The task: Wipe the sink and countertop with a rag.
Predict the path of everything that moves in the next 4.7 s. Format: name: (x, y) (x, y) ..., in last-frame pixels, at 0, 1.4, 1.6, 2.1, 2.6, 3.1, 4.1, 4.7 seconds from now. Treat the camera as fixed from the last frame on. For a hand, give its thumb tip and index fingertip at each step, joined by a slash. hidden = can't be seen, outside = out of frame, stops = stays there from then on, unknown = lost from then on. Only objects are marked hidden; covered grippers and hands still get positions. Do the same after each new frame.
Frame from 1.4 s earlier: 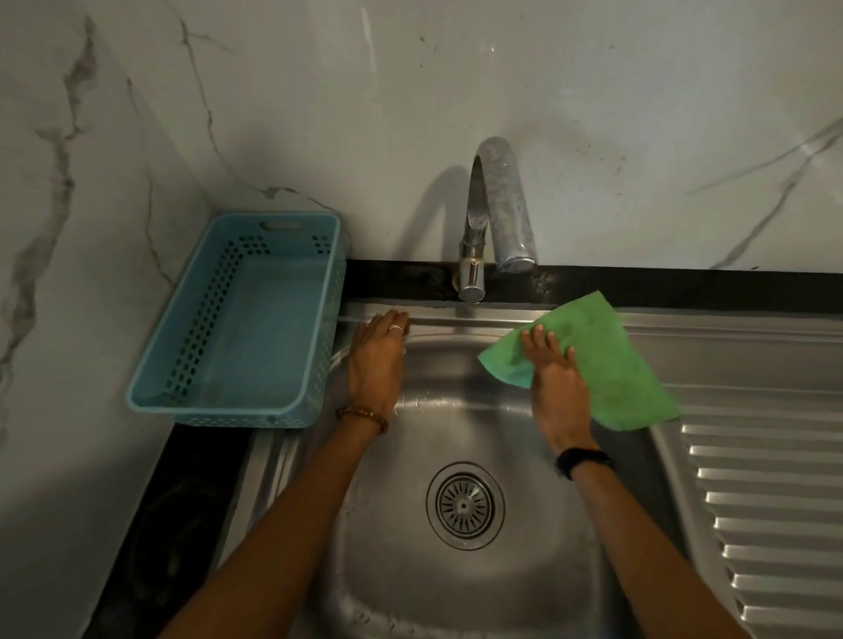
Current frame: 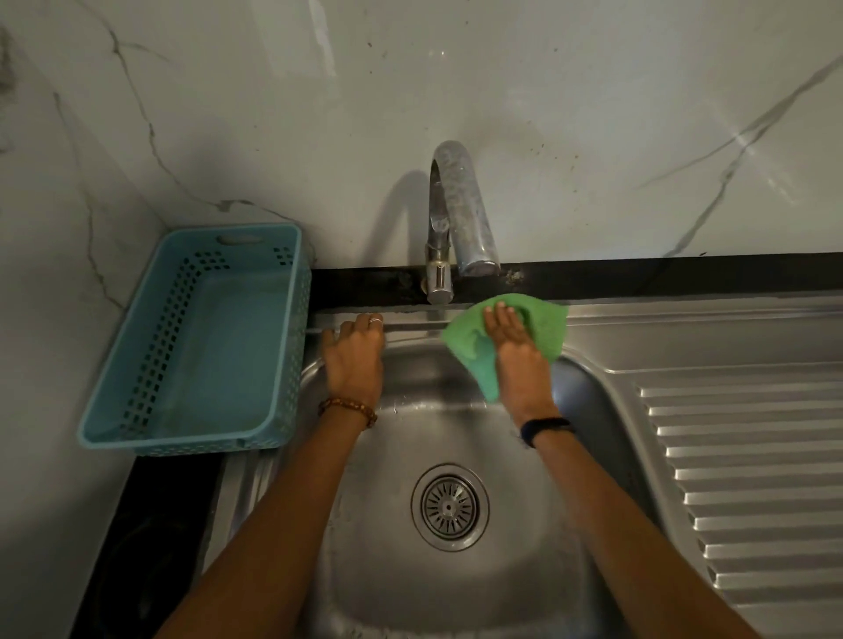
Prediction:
green cleaning rag: (506, 339) hidden outside (637, 340) (752, 345) (620, 342) (725, 327) outside

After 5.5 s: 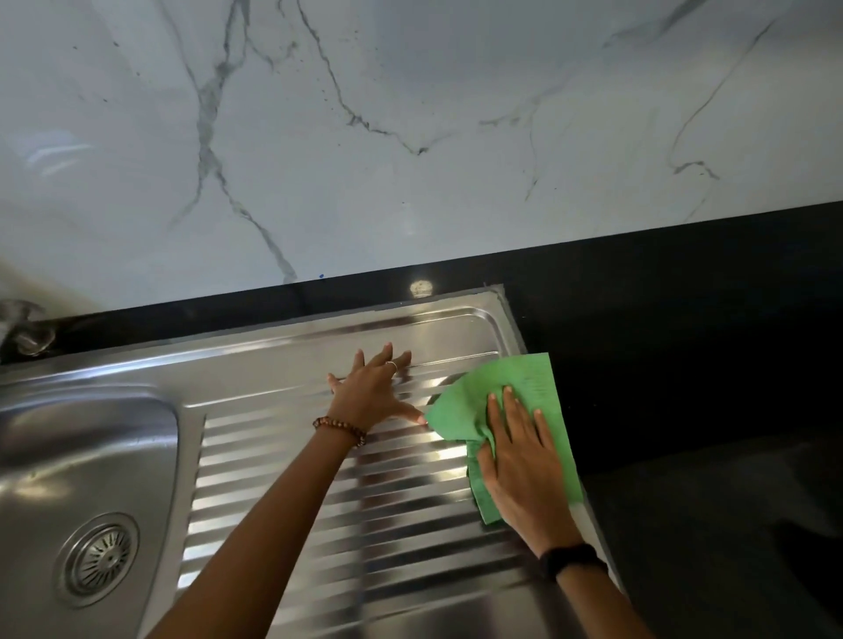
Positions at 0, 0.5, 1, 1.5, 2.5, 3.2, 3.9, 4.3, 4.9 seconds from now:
green cleaning rag: (511, 428) (489, 381) (477, 381) (383, 407) (451, 413) (485, 424) (247, 446) (223, 476) (493, 432)
left hand: (425, 416)/(409, 348) (426, 420)/(409, 349) (359, 459)/(329, 399) (244, 525)/(195, 490) (410, 539)/(374, 459) (402, 540)/(365, 474) (202, 584)/(152, 528) (210, 582)/(151, 536) (452, 586)/(397, 508)
right hand: (484, 442)/(495, 410) (466, 387)/(482, 348) (435, 390)/(462, 344) (346, 403)/(355, 370) (433, 415)/(421, 384) (458, 427)/(471, 384) (197, 462)/(208, 421) (188, 505)/(174, 469) (471, 437)/(465, 399)

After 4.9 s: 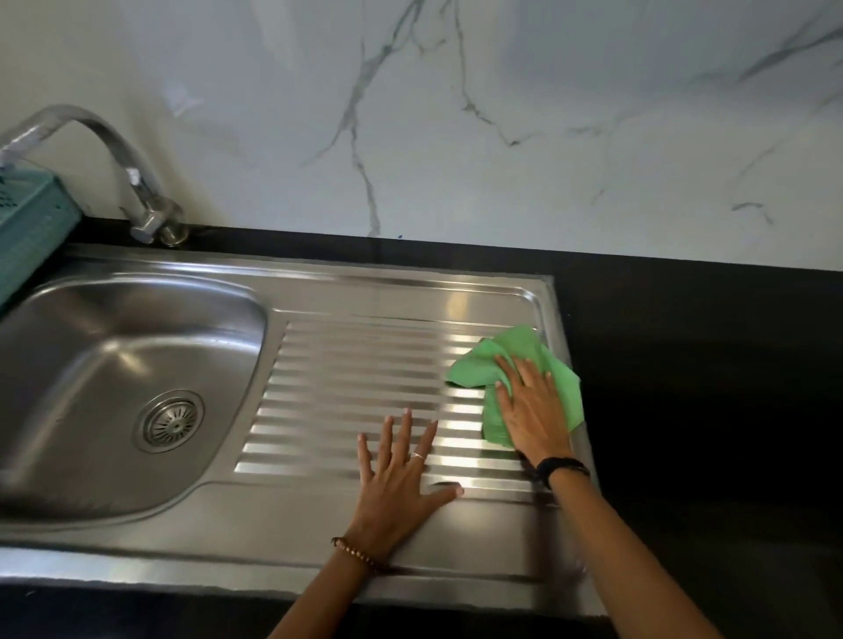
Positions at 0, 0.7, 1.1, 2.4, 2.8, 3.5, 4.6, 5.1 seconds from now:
green cleaning rag: (518, 385) (517, 391) (399, 388) (516, 417) (440, 422) (314, 423) (331, 451) (232, 462)
left hand: (461, 485)/(430, 414) (391, 499)/(346, 409) (338, 486)/(272, 410) (432, 514)/(402, 435) (301, 507)/(229, 441) (309, 516)/(239, 450) (219, 537)/(166, 479) (225, 543)/(178, 485)
right hand: (499, 383)/(499, 354) (482, 383)/(493, 354) (364, 380)/(372, 353) (494, 420)/(498, 382) (393, 430)/(404, 388) (274, 450)/(272, 409) (280, 467)/(295, 422) (190, 504)/(195, 457)

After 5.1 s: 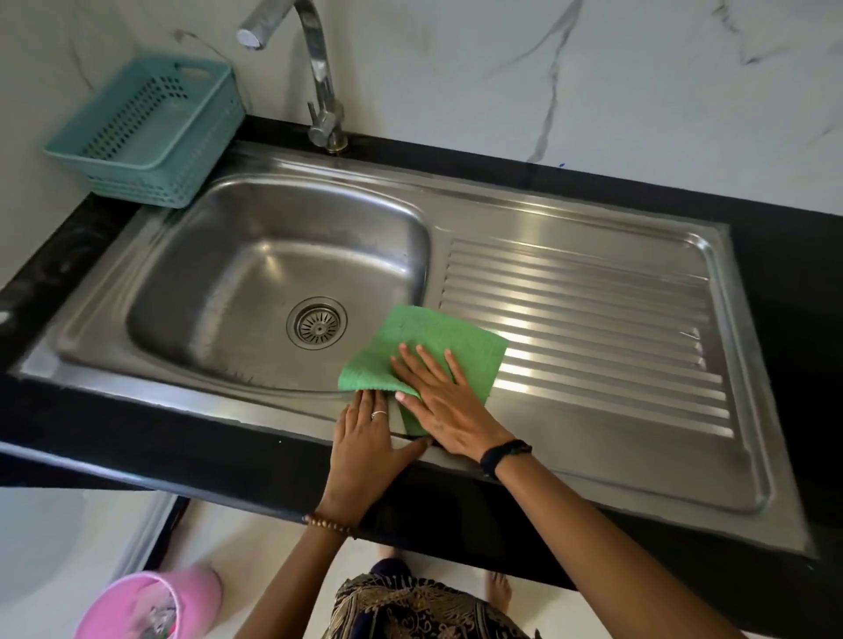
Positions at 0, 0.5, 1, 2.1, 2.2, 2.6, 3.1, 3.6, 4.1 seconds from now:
green cleaning rag: (428, 362) (630, 412) (736, 461) (741, 499) (754, 512) (733, 505) (505, 427) (685, 477) (489, 404)
left hand: (427, 430)/(377, 375) (574, 478)/(552, 411) (599, 496)/(585, 441) (594, 491)/(582, 441) (578, 484)/(565, 438) (451, 474)/(431, 432) (433, 454)/(408, 393) (428, 453)/(365, 392) (385, 441)/(352, 372)
right hand: (397, 392)/(392, 353) (591, 431)/(594, 387) (716, 489)/(731, 447) (701, 529)/(719, 462) (703, 533)/(712, 444) (697, 541)/(665, 459) (467, 447)/(451, 408) (658, 490)/(646, 436) (453, 437)/(430, 401)

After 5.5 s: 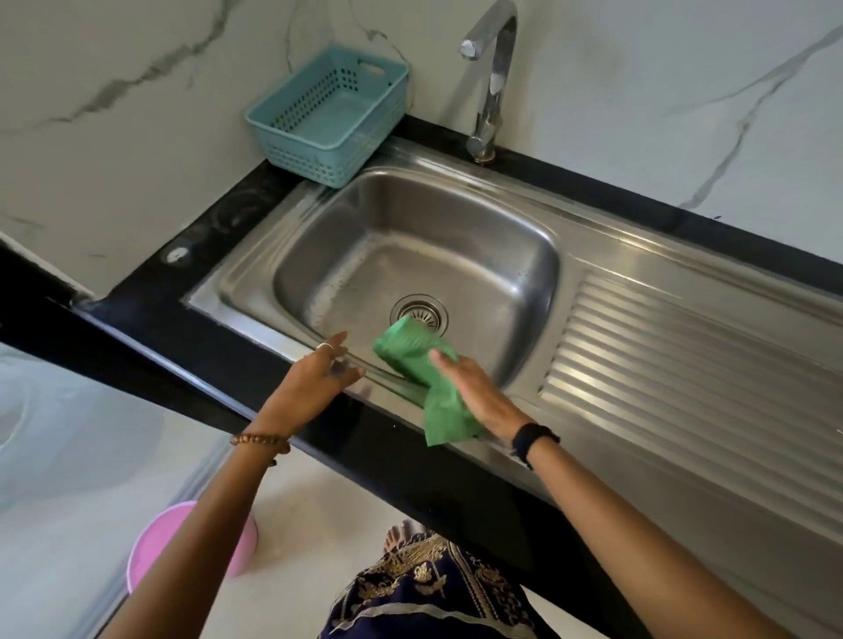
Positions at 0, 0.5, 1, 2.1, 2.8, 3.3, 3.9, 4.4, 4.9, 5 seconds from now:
green cleaning rag: (429, 375) (545, 384) (664, 392) (533, 424) (460, 397) (269, 306) (293, 329) (254, 286) (272, 263) (273, 252)
left hand: (364, 368)/(352, 335) (404, 383)/(394, 363) (420, 399)/(395, 390) (419, 405)/(393, 356) (272, 319)/(276, 297) (219, 287)/(247, 271) (209, 261)/(233, 251) (189, 271)/(221, 239) (221, 230)/(240, 205) (238, 205)/(260, 179)

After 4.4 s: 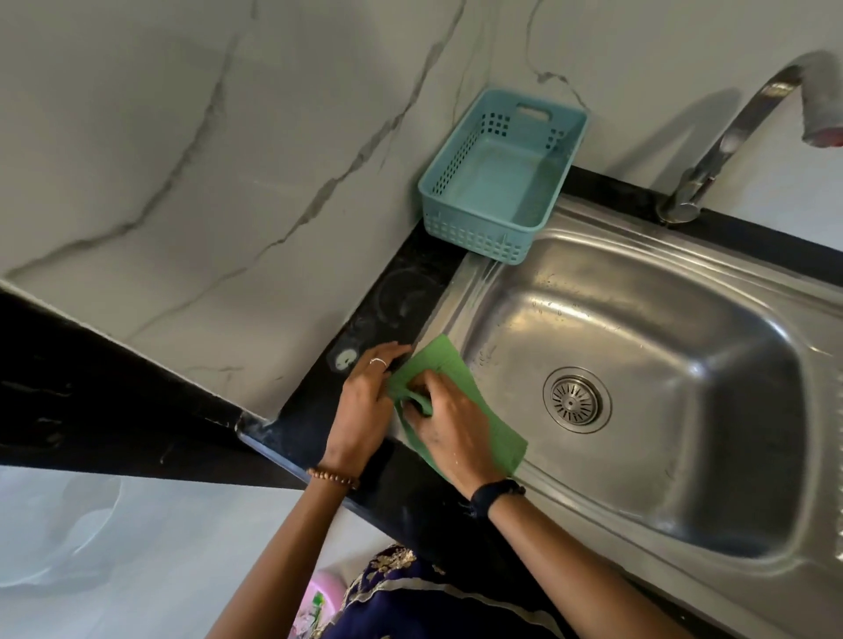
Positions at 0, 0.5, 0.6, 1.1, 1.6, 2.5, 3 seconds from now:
green cleaning rag: (450, 406) (458, 369) (462, 357) (459, 336) (536, 256) (774, 312) (758, 342)
left hand: (371, 388)/(404, 345) (407, 336)/(424, 302) (429, 307)/(452, 272) (507, 216)/(515, 211) (503, 227)/(512, 221) (538, 394)/(554, 376) (523, 474)/(535, 460)
right hand: (401, 401)/(411, 389) (423, 354)/(424, 342) (432, 340)/(433, 340) (464, 303)/(465, 301) (558, 230)/(563, 236) (821, 278)/(823, 280) (759, 360)/(746, 342)

